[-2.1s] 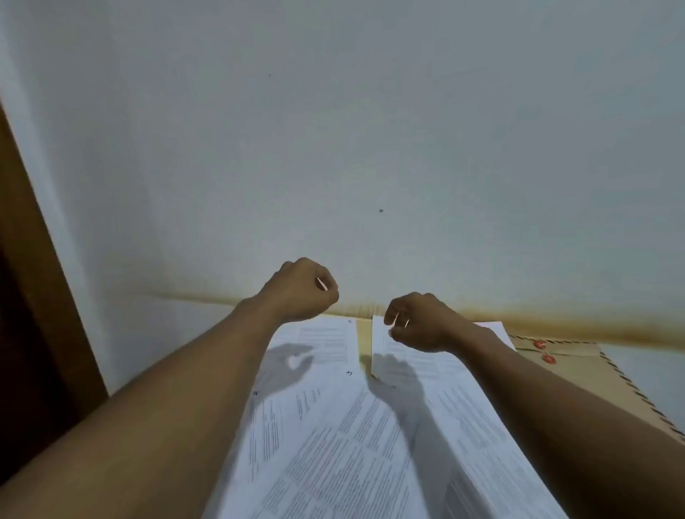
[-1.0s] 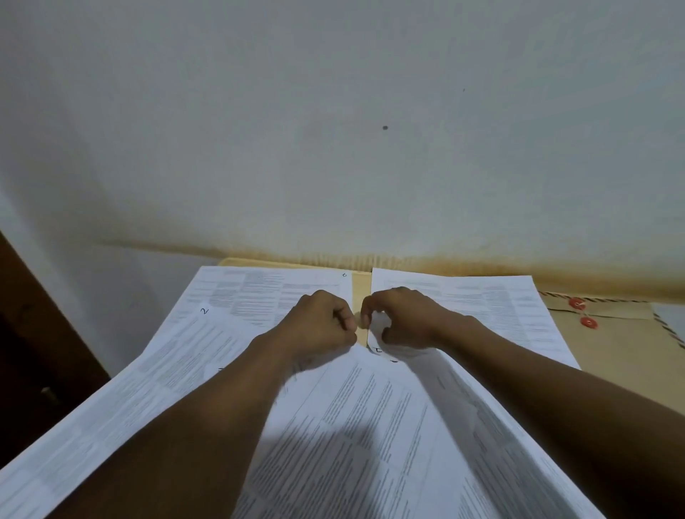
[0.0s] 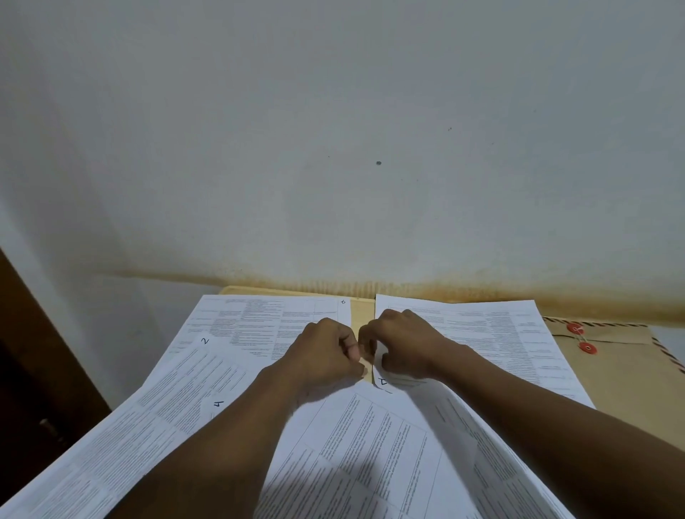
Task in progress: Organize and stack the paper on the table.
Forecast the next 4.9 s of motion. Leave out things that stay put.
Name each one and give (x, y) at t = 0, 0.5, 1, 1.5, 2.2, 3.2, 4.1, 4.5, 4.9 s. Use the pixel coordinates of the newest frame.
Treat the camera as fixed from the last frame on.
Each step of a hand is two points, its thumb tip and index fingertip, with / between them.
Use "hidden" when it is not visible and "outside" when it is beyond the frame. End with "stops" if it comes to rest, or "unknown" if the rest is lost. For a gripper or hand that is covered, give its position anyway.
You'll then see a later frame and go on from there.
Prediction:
printed sheet marked 1: (487, 337) (441, 348) (403, 268) (334, 184) (158, 453) (153, 450) (129, 385) (113, 340) (124, 368)
printed sheet marked 2: (134, 428) (134, 428) (134, 428) (134, 428) (134, 428) (128, 334) (76, 244) (19, 161) hidden
left hand: (361, 372)/(357, 364) (393, 350)/(379, 343) (368, 186)/(361, 177) (298, 19)/(303, 6) (147, 341)/(151, 337) (139, 343)/(146, 334) (129, 251)/(131, 238) (108, 199)/(110, 188) (120, 207)/(122, 199)
right hand: (393, 352)/(366, 355) (388, 303)/(372, 302) (427, 159)/(405, 150) (404, 26)/(392, 20) (229, 337)/(221, 352) (223, 329)/(223, 334) (202, 262)/(201, 272) (199, 219)/(186, 225) (219, 231)/(220, 236)

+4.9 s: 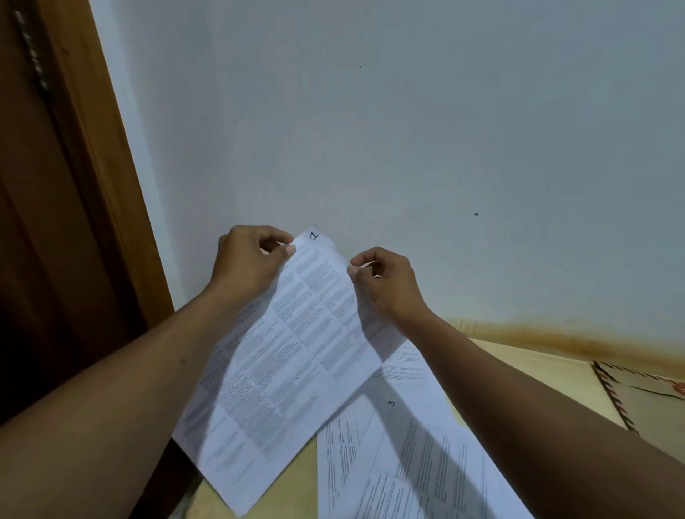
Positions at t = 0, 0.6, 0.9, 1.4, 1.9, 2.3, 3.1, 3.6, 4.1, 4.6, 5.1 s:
printed sheet marked 1: (284, 364) (276, 361) (282, 372) (299, 387) (309, 391) (316, 389) (321, 391) (311, 449) (318, 481) (341, 459) (361, 444)
printed sheet marked 3: (417, 471) (417, 471) (417, 471) (417, 471) (417, 471) (417, 471) (417, 471) (417, 471) (457, 495) (470, 478) (481, 445)
left hand: (290, 243)/(289, 237) (276, 256)/(279, 248) (280, 259)/(283, 251) (302, 285)/(304, 270) (321, 290)/(324, 274) (323, 292)/(326, 277) (324, 283)/(326, 273) (315, 360)/(316, 350) (328, 399)/(331, 387) (348, 376)/(352, 367) (358, 346)/(360, 337)
right hand: (353, 265)/(353, 268) (345, 280)/(338, 272) (349, 277)/(339, 272) (367, 286)/(354, 285) (366, 275)/(356, 276) (368, 276)/(357, 277) (371, 283)/(360, 272) (386, 355)/(376, 353) (412, 436)/(401, 390) (411, 382)/(403, 376) (401, 346)/(394, 358)

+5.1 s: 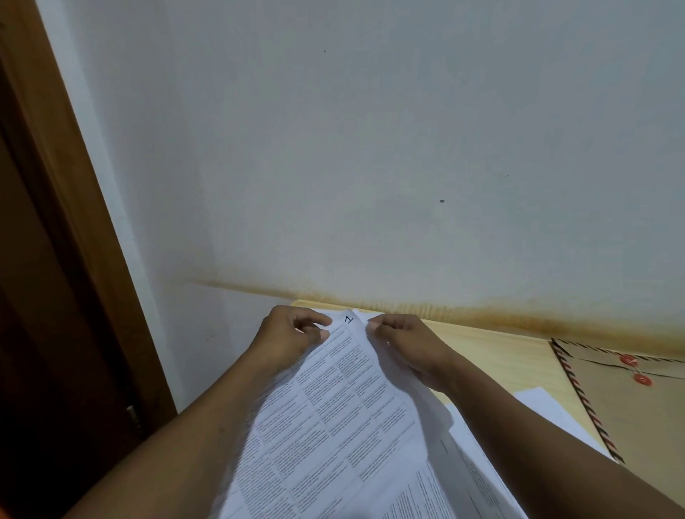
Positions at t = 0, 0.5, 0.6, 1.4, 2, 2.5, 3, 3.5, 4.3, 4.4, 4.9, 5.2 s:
printed sheet marked 1: (332, 428) (332, 424) (331, 424) (318, 416) (318, 419) (258, 458) (232, 477) (258, 472) (283, 447) (292, 443) (328, 413) (342, 406)
printed sheet marked 4: (417, 492) (417, 492) (417, 492) (417, 492) (417, 492) (417, 492) (357, 474) (370, 475) (379, 440) (385, 421) (410, 343) (451, 379)
left hand: (328, 332)/(330, 324) (333, 335)/(334, 324) (332, 333)/(332, 320) (324, 315)/(325, 301) (325, 321)/(324, 306) (264, 377)/(270, 365) (235, 399)/(241, 387) (257, 395)/(264, 382) (282, 372)/(288, 358) (291, 367)/(296, 351) (334, 319)/(340, 304) (339, 309)/(342, 293)
right hand: (370, 330)/(363, 343) (372, 334)/(359, 336) (373, 332)/(355, 331) (367, 316)/(353, 300) (374, 314)/(358, 303) (360, 358)/(346, 352) (329, 389)/(321, 361) (321, 403)/(321, 369) (337, 374)/(332, 341) (344, 363)/(344, 337) (379, 306)/(380, 317) (384, 303)/(377, 315)

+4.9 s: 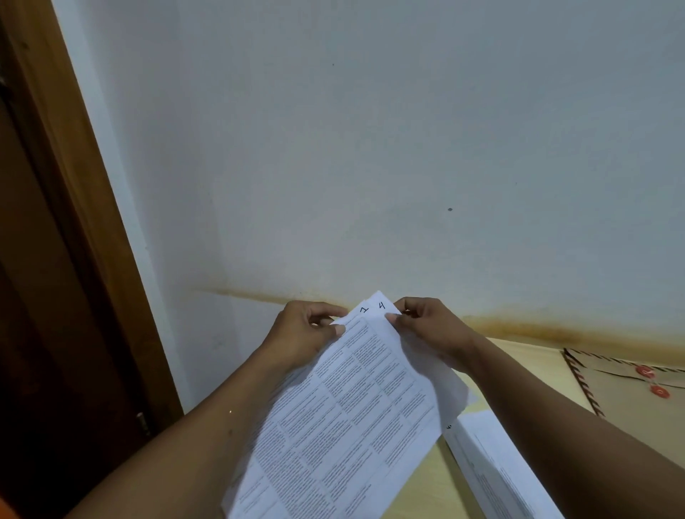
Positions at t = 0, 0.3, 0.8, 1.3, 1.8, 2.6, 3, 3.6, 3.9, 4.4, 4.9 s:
printed sheet marked 1: (337, 423) (351, 416) (348, 418) (344, 418) (345, 416) stops
printed sheet marked 4: (423, 358) (458, 398) hidden hidden hidden hidden hidden hidden hidden hidden hidden
left hand: (343, 328)/(348, 313) (348, 318)/(351, 302) (351, 322)/(354, 308) (342, 316)/(347, 302) (335, 333)/(341, 303) (330, 323)/(331, 309) (334, 329)/(328, 313) (339, 323)/(342, 310) (335, 327)/(340, 312) (335, 324)/(340, 304) (336, 319)/(342, 300)
right hand: (388, 315)/(389, 326) (393, 313)/(386, 325) (393, 321)/(375, 322) (394, 323)/(380, 318) (416, 333)/(405, 333) (424, 342)/(401, 334) (421, 333)/(402, 329) (422, 329)/(402, 322) (421, 329)/(400, 319) (418, 326)/(398, 313) (412, 321)/(398, 312)

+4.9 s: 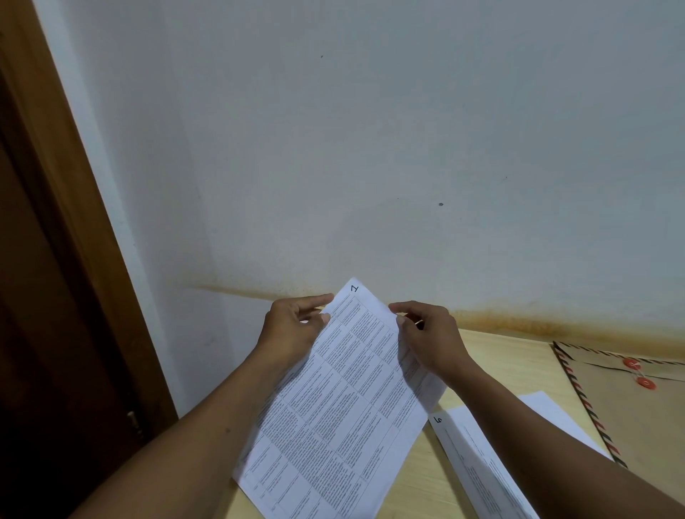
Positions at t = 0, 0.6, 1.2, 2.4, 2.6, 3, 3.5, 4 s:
printed sheet marked 1: (337, 407) (337, 406) (328, 396) (339, 386) (342, 386) (333, 400) (342, 426) (341, 426)
left hand: (326, 315)/(332, 296) (327, 314)/(332, 295) (314, 305)/(319, 285) (309, 302)/(311, 276) (308, 303)/(311, 277) (319, 312)/(330, 290) (340, 334)/(357, 312) (340, 337)/(356, 317)
right hand: (402, 316)/(389, 307) (401, 315)/(386, 305) (406, 317)/(396, 306) (432, 337)/(425, 301) (433, 337)/(427, 300) (429, 326)/(430, 298) (398, 316)/(386, 313) (393, 317)/(384, 315)

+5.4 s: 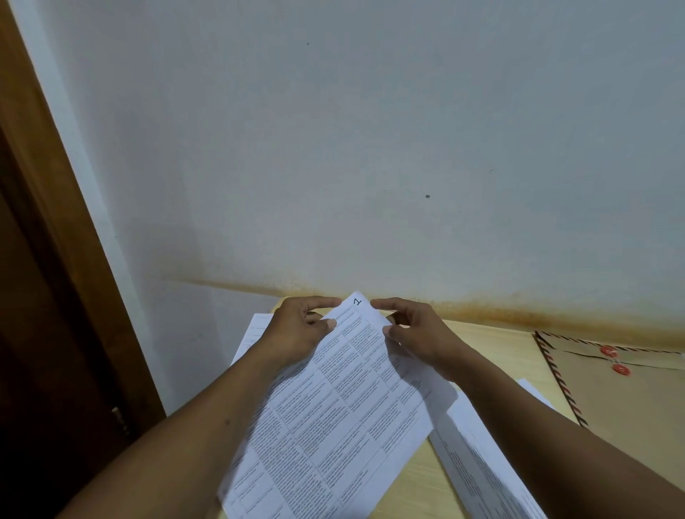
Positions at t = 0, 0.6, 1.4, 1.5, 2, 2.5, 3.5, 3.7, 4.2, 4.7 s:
printed sheet marked 1: (332, 417) (330, 414) (322, 423) (318, 435) (340, 455) (364, 453) (392, 433) stops
printed sheet marked 5: (487, 460) (487, 460) (487, 460) (487, 460) (532, 490) (554, 493) (570, 442) (565, 441) (551, 423) hidden
left hand: (332, 323)/(340, 304) (325, 321)/(336, 295) (325, 323)/(336, 302) (321, 340)/(334, 320) (336, 380)/(353, 360) (354, 383)/(371, 364) (382, 350)/(394, 327) (382, 347)/(395, 323) (381, 340)/(394, 318) (380, 337)/(391, 315)
right hand: (390, 328)/(370, 306) (398, 328)/(370, 300) (399, 337)/(377, 306) (406, 344)/(385, 322) (441, 416)/(421, 390) (447, 414)/(426, 388) (435, 331)/(424, 327) (436, 327)/(428, 320) (439, 324)/(431, 317) (426, 329)/(419, 319)

